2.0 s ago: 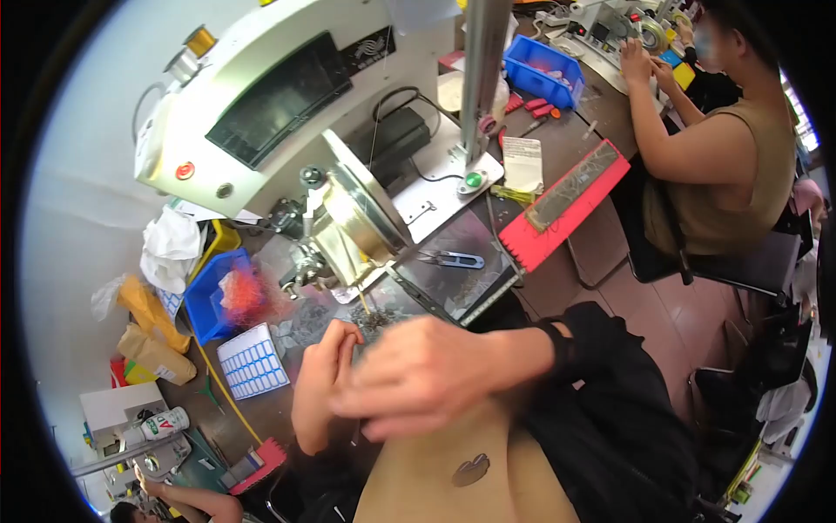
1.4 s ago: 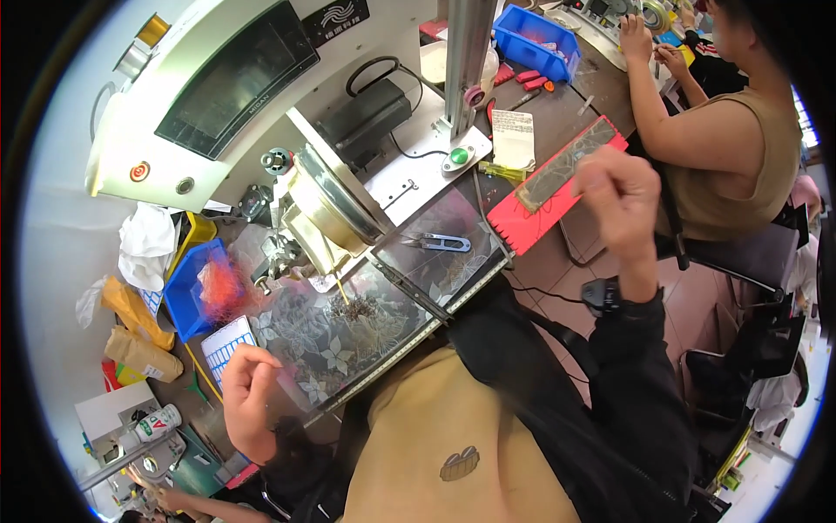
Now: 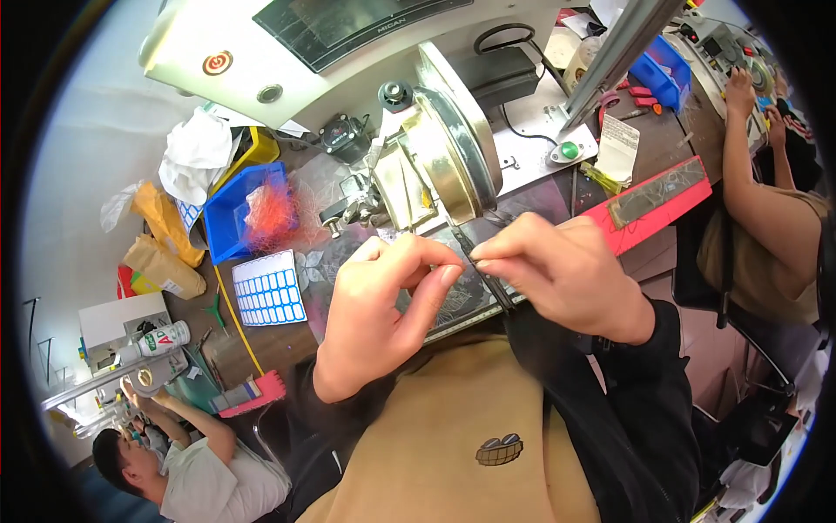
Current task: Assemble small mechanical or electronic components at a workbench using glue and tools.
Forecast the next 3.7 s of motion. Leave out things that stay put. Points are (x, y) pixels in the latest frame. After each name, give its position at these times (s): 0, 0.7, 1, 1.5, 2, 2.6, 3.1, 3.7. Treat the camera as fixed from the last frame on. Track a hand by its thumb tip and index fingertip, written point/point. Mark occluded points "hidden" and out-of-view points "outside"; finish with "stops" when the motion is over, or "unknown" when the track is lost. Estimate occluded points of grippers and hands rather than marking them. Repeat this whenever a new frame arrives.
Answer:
brass winding ring with red spool: (441, 163) (467, 164) (463, 165) (461, 163) (459, 163) (458, 163) (468, 158) (464, 159)
tiny component with fine wire: (466, 263) hidden hidden hidden hidden hidden (334, 227) (338, 226)
left hand: (449, 275)/(450, 270) (395, 200)/(383, 161) (408, 197)/(409, 158) (400, 179)/(400, 170) (410, 185)/(410, 165) (379, 197)/(389, 187) (325, 240)/(325, 235) (330, 234)/(330, 229)
right hand: (486, 271)/(482, 246) (473, 150)/(457, 148) (468, 159)/(450, 150) (463, 164)/(445, 154) (463, 161)/(444, 150) (469, 158)/(452, 156) (508, 145)/(521, 151) (506, 152)/(502, 145)

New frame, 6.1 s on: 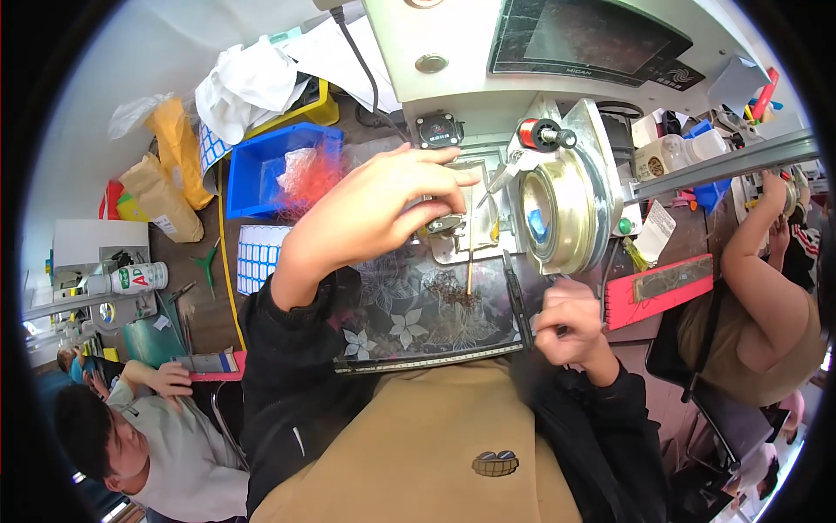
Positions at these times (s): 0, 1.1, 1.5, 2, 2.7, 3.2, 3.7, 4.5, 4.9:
thin brass-handled pick: (469, 271) (469, 271) (469, 271) (469, 271) (469, 271) (462, 258) (455, 247) (492, 260) (484, 270)
tiny component with fine wire: hidden (489, 284) (472, 251) (479, 211) (467, 225) (458, 237) (459, 269) (467, 286) (463, 288)
left hand: (440, 209)/(454, 207) (466, 322)/(487, 312) (461, 312)/(477, 303) (458, 200)/(468, 184) (441, 192)/(452, 188) (439, 278)/(448, 274) (447, 292)/(455, 286) stops
right hand: (542, 322)/(542, 325) (488, 277)/(492, 287) (475, 237)/(480, 249) (468, 183)/(460, 186) (455, 194)/(463, 186) (465, 241)/(465, 223) (485, 281)/(464, 255) (478, 287)/(491, 292) (473, 302)/(490, 306)

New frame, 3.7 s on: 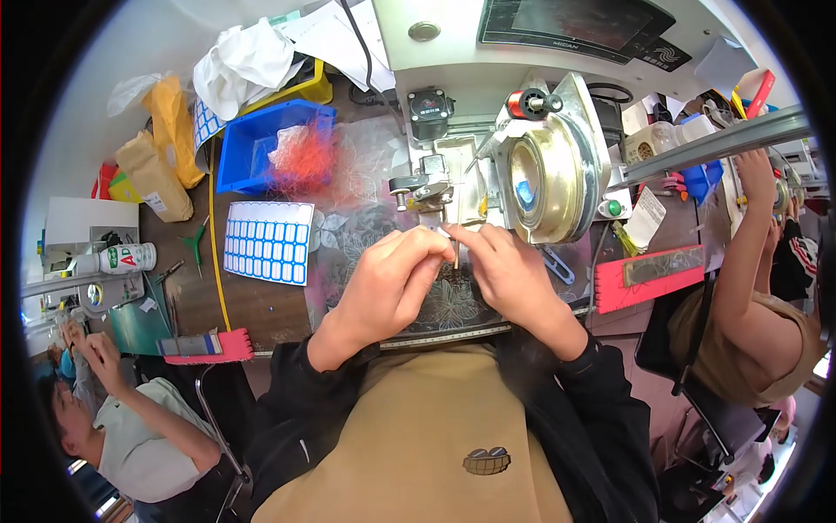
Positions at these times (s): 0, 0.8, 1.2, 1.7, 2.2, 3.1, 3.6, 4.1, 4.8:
thin brass-handled pick: (445, 222) (483, 233) (474, 241) (475, 240) (503, 263) (480, 246) (464, 247) stops
tiny component with fine wire: (449, 242) (457, 259) (453, 260) (450, 258) (446, 258) (449, 260) (447, 261) (449, 263) hidden
left hand: (436, 263)/(444, 255) (433, 257)/(444, 259) (432, 260)/(441, 258) (429, 255)/(440, 257) (424, 252)/(437, 255) (433, 257)/(440, 257) (428, 254)/(438, 258) (429, 258)/(438, 260) (376, 192)/(384, 193)
right hand: (475, 258)/(454, 230) (468, 261)/(481, 267) (463, 274)/(480, 280) (464, 272)/(479, 281) (496, 318)/(510, 313) (464, 300)/(484, 298) (487, 288)/(492, 272) (554, 278)/(555, 285) (545, 276)/(541, 281)

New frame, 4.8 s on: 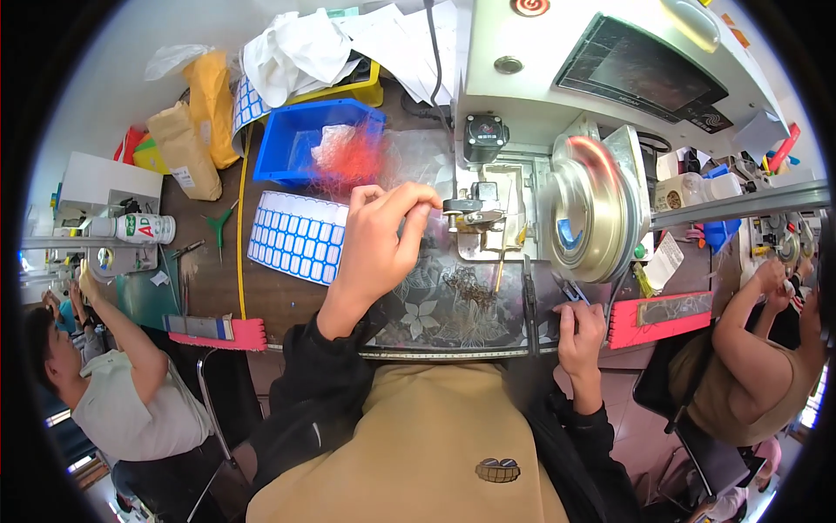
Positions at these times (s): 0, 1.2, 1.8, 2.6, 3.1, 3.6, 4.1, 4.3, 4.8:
blue thread snips: (572, 292) (569, 288) (565, 287) (575, 296) (576, 293) (542, 323) (519, 244) stops
left hand: (425, 208)/(433, 210) (452, 231)/(453, 196) (452, 219)/(449, 184) (449, 232)/(453, 193) (458, 219)/(470, 214) (472, 237)/(482, 236) (479, 244)/(489, 240) (476, 246)/(486, 243) (473, 246)/(482, 242)
right hand: (566, 307)/(560, 312) (578, 291)/(576, 296) (567, 283)/(570, 289) (567, 291)/(577, 285) (579, 291)/(580, 288) (540, 328)/(539, 312) (525, 245)/(495, 263) (528, 240)/(499, 258) (520, 238)/(499, 261)

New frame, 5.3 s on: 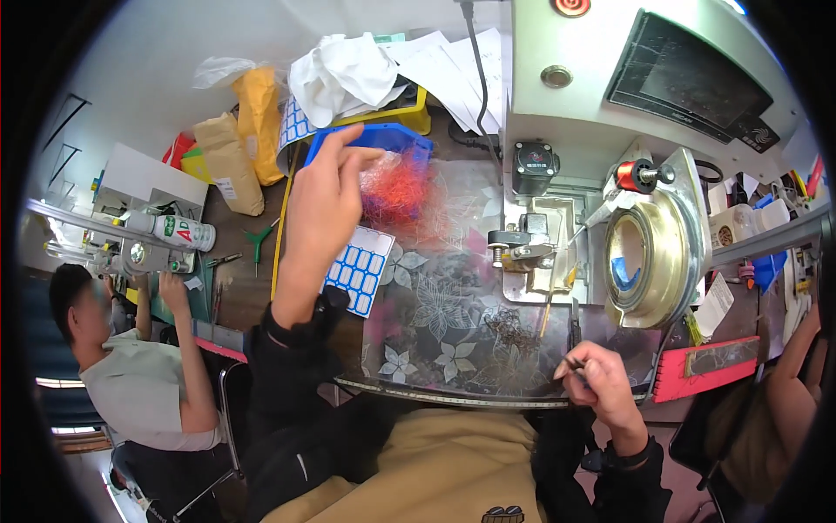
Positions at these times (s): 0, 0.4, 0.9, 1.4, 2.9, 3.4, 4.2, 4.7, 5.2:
blue thread snips: (577, 370) (584, 361) (612, 344) stops
left hand: (356, 158)/(357, 127) (347, 181)/(338, 129) (490, 285)/(501, 238) (505, 273)/(512, 235) (478, 274)/(497, 224) (524, 339)/(527, 320) (526, 319)/(530, 316) (518, 311)/(519, 307) (517, 314)/(521, 311)
right hand: (583, 364)/(558, 374) (589, 360)/(574, 354) (607, 342)/(619, 323) (546, 302)/(549, 285) (549, 321)/(560, 310) (546, 331)/(554, 317) (542, 354)/(546, 352) (782, 240)/(786, 240) (821, 295)/(821, 288)

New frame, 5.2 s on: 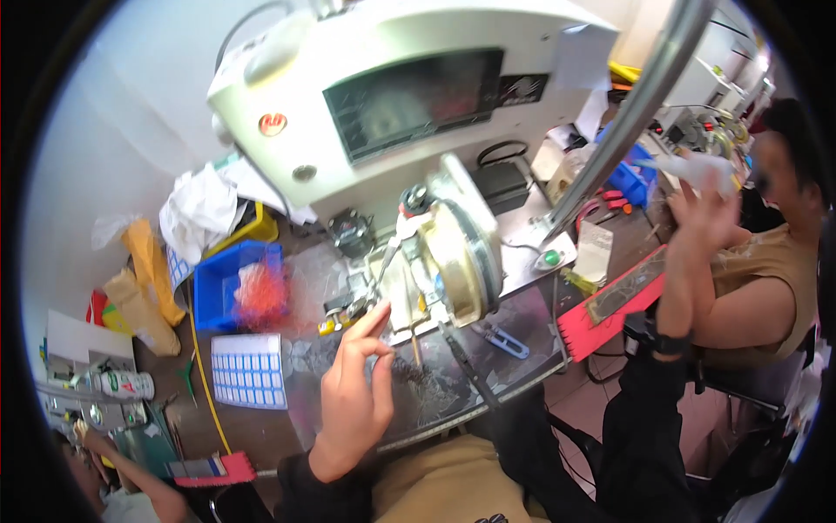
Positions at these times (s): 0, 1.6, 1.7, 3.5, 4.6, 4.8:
translucent glue bottle: (695, 171) (492, 322) (497, 321) hidden hidden hidden
long black plier-like tool: (468, 366) (468, 366) (468, 366) (468, 366) (496, 353) (496, 359)
right hand: (706, 170)/(707, 165) (501, 356)/(503, 271) (502, 357)/(502, 275) (613, 209)/(613, 195) (477, 366)/(475, 347) (468, 367)/(464, 342)

